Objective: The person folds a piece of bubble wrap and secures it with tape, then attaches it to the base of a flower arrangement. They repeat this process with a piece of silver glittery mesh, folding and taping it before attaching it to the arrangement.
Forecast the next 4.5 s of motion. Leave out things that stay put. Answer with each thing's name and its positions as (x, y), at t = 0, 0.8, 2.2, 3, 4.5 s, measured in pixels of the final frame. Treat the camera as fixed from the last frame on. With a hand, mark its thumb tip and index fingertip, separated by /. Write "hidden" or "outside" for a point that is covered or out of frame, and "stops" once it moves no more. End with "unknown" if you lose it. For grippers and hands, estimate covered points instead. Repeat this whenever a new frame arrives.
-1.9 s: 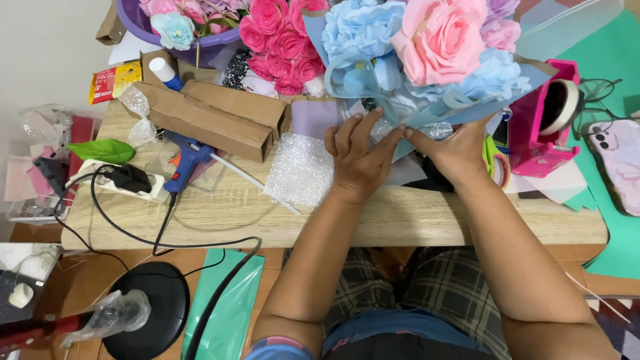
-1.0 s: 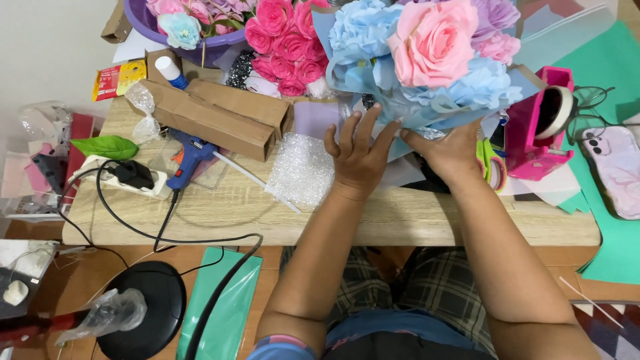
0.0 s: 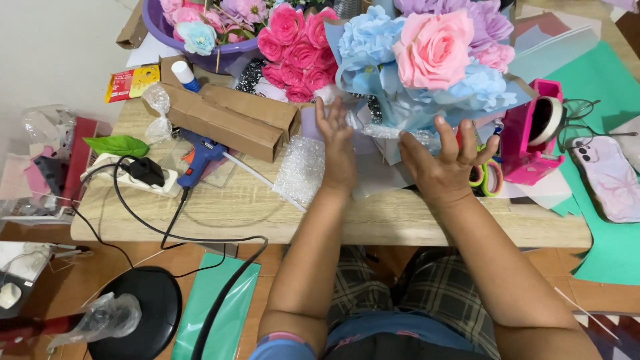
pastel flower bouquet in blue wrapping: (428, 68) (427, 68) (447, 56) stops
left hand: (354, 127)/(316, 98) (328, 86)/(343, 71) (350, 105)/(354, 87) (350, 109)/(360, 93) (408, 128)/(345, 84)
right hand: (399, 139)/(405, 137) (397, 139)/(403, 134) (463, 120)/(469, 121) (461, 114)/(464, 122) (466, 115)/(483, 112)

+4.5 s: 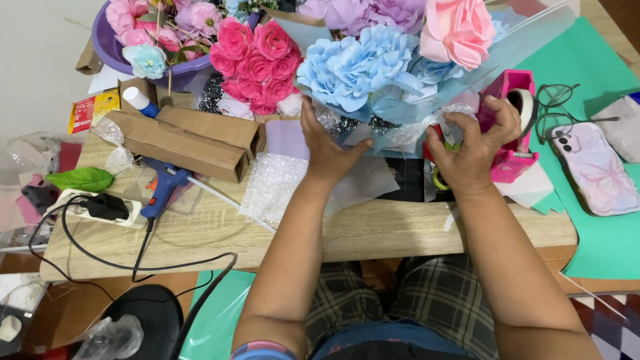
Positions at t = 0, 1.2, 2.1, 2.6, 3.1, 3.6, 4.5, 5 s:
pastel flower bouquet in blue wrapping: (402, 62) (403, 61) (401, 62) (400, 61) (401, 64) (383, 70) (366, 72) (369, 79)
left hand: (372, 141)/(302, 99) (395, 148)/(388, 130) (389, 136)/(379, 138) (381, 145)/(369, 138) (332, 132)/(311, 109) (307, 120)/(287, 107) (278, 131)/(282, 115) (275, 134)/(288, 118)
right hand: (432, 122)/(448, 119) (421, 123)/(427, 124) (424, 120)/(429, 121) (444, 136)/(478, 113) (502, 113)/(476, 85) (490, 129)/(465, 94) (488, 136)/(446, 85) (425, 127)/(439, 103)

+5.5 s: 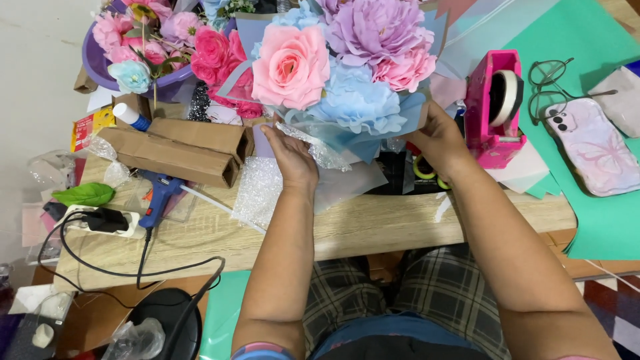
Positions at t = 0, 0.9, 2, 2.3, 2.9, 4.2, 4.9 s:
pastel flower bouquet in blue wrapping: (342, 74) (338, 75) (330, 77) (338, 78) (341, 77) (378, 67) (378, 67)
white glittery mesh sheet: (257, 192) (257, 192) (257, 192) (257, 192) (257, 192) (253, 204) (251, 202)
left hand: (264, 135)/(274, 121) (267, 135)/(274, 124) (269, 129)/(292, 123) (261, 128)/(292, 119) (261, 140)/(243, 110) (294, 266)/(270, 239) (291, 259)/(270, 234)
right hand: (394, 126)/(398, 114) (394, 135)/(399, 121) (373, 153)/(375, 124) (380, 150)/(389, 121) (415, 126)/(439, 89) (297, 217)/(297, 207) (288, 218)/(286, 210)

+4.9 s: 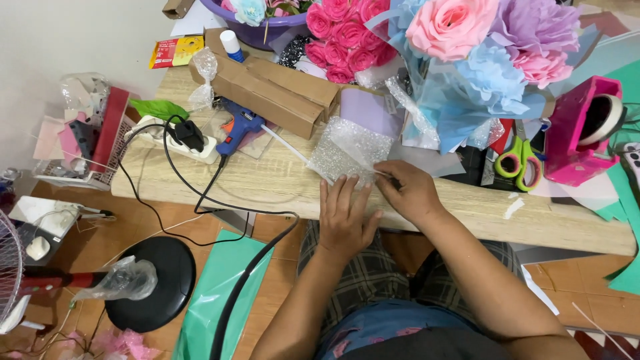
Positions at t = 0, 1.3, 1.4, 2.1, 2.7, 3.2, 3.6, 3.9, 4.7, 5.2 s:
black mesh piece with silver dots: hidden hidden hidden hidden hidden hidden (292, 38) (291, 30) (348, 139) (347, 146)
left hand: (383, 212)/(370, 184) (357, 182)/(337, 162) (357, 182)/(337, 160) (355, 183)/(336, 160) (353, 180)/(336, 159) (354, 181)/(336, 161) (355, 181)/(338, 162) (356, 181)/(340, 161) (358, 184)/(348, 170) (353, 188)/(341, 173)
right hand: (377, 178)/(375, 170) (298, 57)/(293, 46) (301, 54)/(294, 46) (295, 67)/(298, 51) (305, 67)/(309, 60) (304, 39)/(300, 42) (308, 10)/(301, 6) outside (376, 135)/(382, 128) (356, 176)/(357, 155)

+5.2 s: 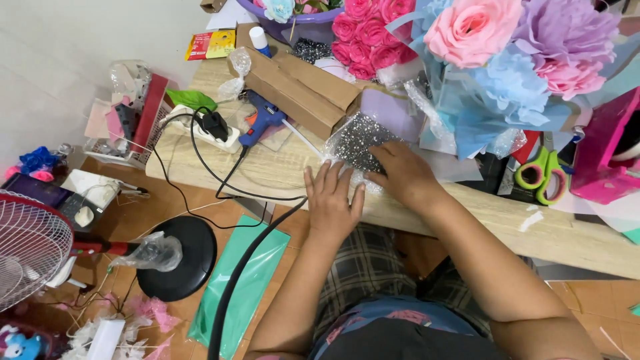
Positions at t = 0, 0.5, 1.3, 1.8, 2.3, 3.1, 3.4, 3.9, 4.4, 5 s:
black mesh piece with silver dots: (362, 143) (365, 142) (365, 143) (372, 140) (448, 174) (555, 235) (629, 292) outside outside outside
left hand: (363, 185)/(352, 170) (372, 186)/(359, 169) (370, 189)/(357, 165) (373, 188)/(360, 166) (373, 188)/(358, 165) (491, 233)/(536, 223) (606, 265)/(619, 264) outside outside (635, 332)/outside
right hand: (368, 174)/(372, 153) (374, 163)/(375, 166) (372, 168)/(374, 164) (380, 160)/(384, 158) (479, 191)/(490, 199) (561, 251)/(587, 247) (616, 301)/outside outside outside outside

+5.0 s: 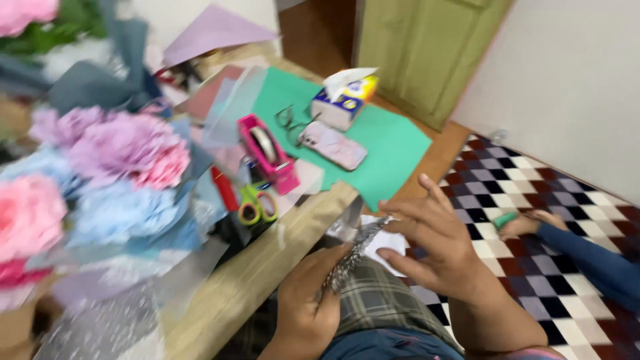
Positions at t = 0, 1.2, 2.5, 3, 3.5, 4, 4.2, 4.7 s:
black mesh piece with silver dots: (352, 255) (252, 291) (249, 302) (244, 303) (253, 290) (242, 293) (239, 293) (237, 290)
left hand: (332, 277)/(346, 247) (237, 313)/(235, 307) (257, 307)/(245, 303) (253, 308)/(239, 317) (253, 305)/(245, 303) (244, 306)/(242, 311) (242, 307)/(244, 311) (253, 311)/(252, 303)
right hand: (378, 250)/(385, 232) (272, 271)/(269, 272) (263, 304)/(258, 287) (261, 312)/(252, 282) (264, 294)/(270, 271) (254, 303)/(253, 293) (251, 305)/(250, 293) (248, 299)/(241, 283)

